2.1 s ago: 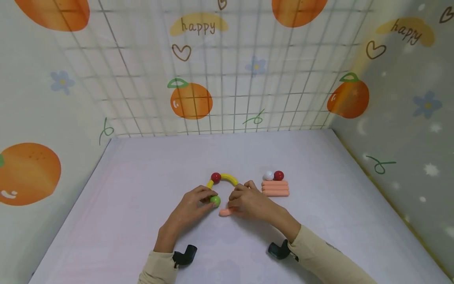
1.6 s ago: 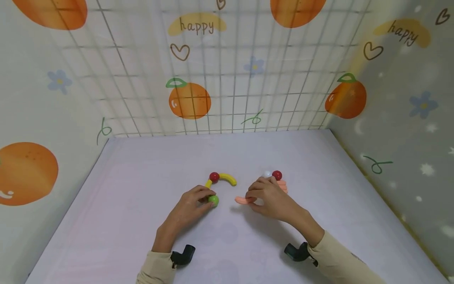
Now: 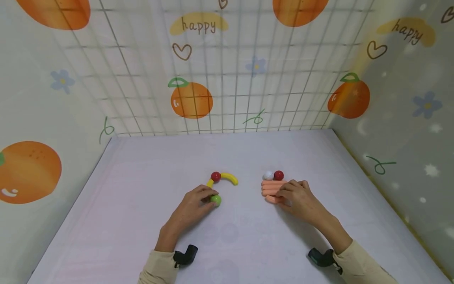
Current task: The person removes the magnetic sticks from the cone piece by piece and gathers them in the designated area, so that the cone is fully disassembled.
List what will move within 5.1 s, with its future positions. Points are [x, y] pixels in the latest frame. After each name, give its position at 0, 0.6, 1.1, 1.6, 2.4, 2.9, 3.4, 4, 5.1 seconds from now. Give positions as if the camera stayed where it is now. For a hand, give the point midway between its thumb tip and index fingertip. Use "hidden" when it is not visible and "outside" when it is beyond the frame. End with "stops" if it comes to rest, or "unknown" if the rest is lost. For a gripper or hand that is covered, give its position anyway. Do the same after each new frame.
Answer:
green magnetic ball: [216, 200] [223, 200] [223, 199] [230, 203] [282, 168] [290, 172] stops
curved yellow magnetic stick: [209, 185] [214, 190] [215, 190] [215, 190] [215, 191] [215, 191] [215, 192] [224, 197] [230, 202]
red magnetic ball: [216, 177] [216, 176] [216, 176] [216, 177] [217, 178] [217, 178] [217, 178] [220, 183] [220, 190]
left hand: [216, 200] [213, 193] [215, 195] [216, 195] [216, 196] [216, 196] [217, 198] [223, 200] [220, 191]
right hand: [276, 201] [242, 198] [223, 200] [229, 204] [280, 171] [288, 172] [287, 174] [275, 175] [230, 202]

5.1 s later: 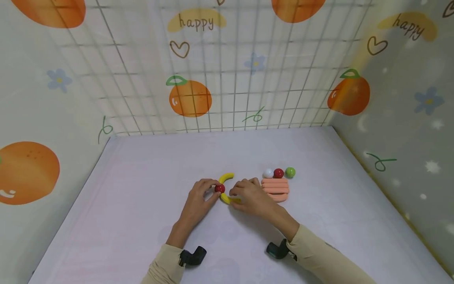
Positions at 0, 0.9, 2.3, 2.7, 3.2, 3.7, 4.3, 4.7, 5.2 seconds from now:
curved yellow magnetic stick: [229, 200] [232, 200] [246, 196] [248, 197] [252, 198] [254, 199] [259, 201] [262, 202] [265, 202]
right hand: [229, 201] [232, 202] [245, 198] [249, 200] [252, 200] [255, 202] [260, 203] [262, 203] [266, 204]

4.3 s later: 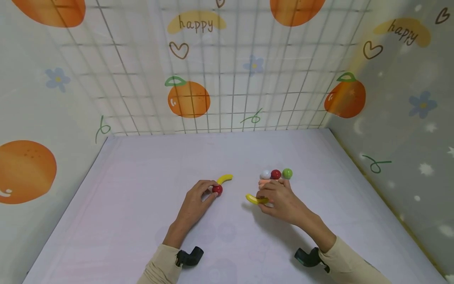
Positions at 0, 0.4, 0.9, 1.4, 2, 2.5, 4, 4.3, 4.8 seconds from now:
curved yellow magnetic stick: [256, 201] [260, 202] [265, 202] [269, 203] [273, 202] [278, 204] [279, 201] [279, 202] [283, 199]
right hand: [257, 203] [260, 204] [263, 204] [266, 205] [269, 206] [273, 207] [275, 204] [272, 202] [259, 197]

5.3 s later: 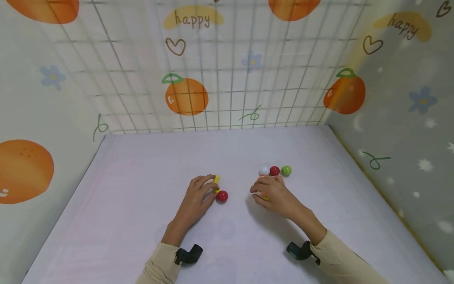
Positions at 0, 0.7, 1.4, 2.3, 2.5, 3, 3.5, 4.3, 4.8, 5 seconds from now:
red magnetic ball: [222, 196] [226, 190] [226, 191] [234, 191] [240, 188] [250, 173] [253, 171] stops
right hand: [250, 195] [232, 188] [225, 190] [232, 192] [237, 188] [248, 174] [251, 171] [251, 171] [232, 185] [226, 189]

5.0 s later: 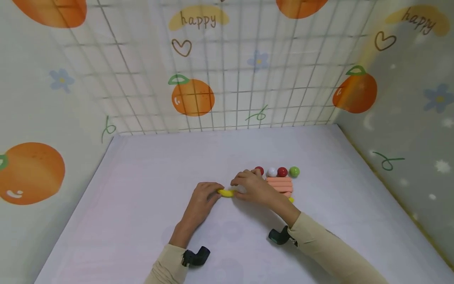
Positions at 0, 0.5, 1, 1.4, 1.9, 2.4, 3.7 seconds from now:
curved yellow magnetic stick: [227, 193] [227, 194] [234, 192] [245, 194] [256, 194] [262, 195] [268, 200]
left hand: [221, 192] [224, 193] [233, 193] [241, 193] [252, 194] [258, 197] [264, 201]
right hand: [232, 190] [230, 196] [238, 194] [249, 195] [260, 196] [266, 197] [272, 202]

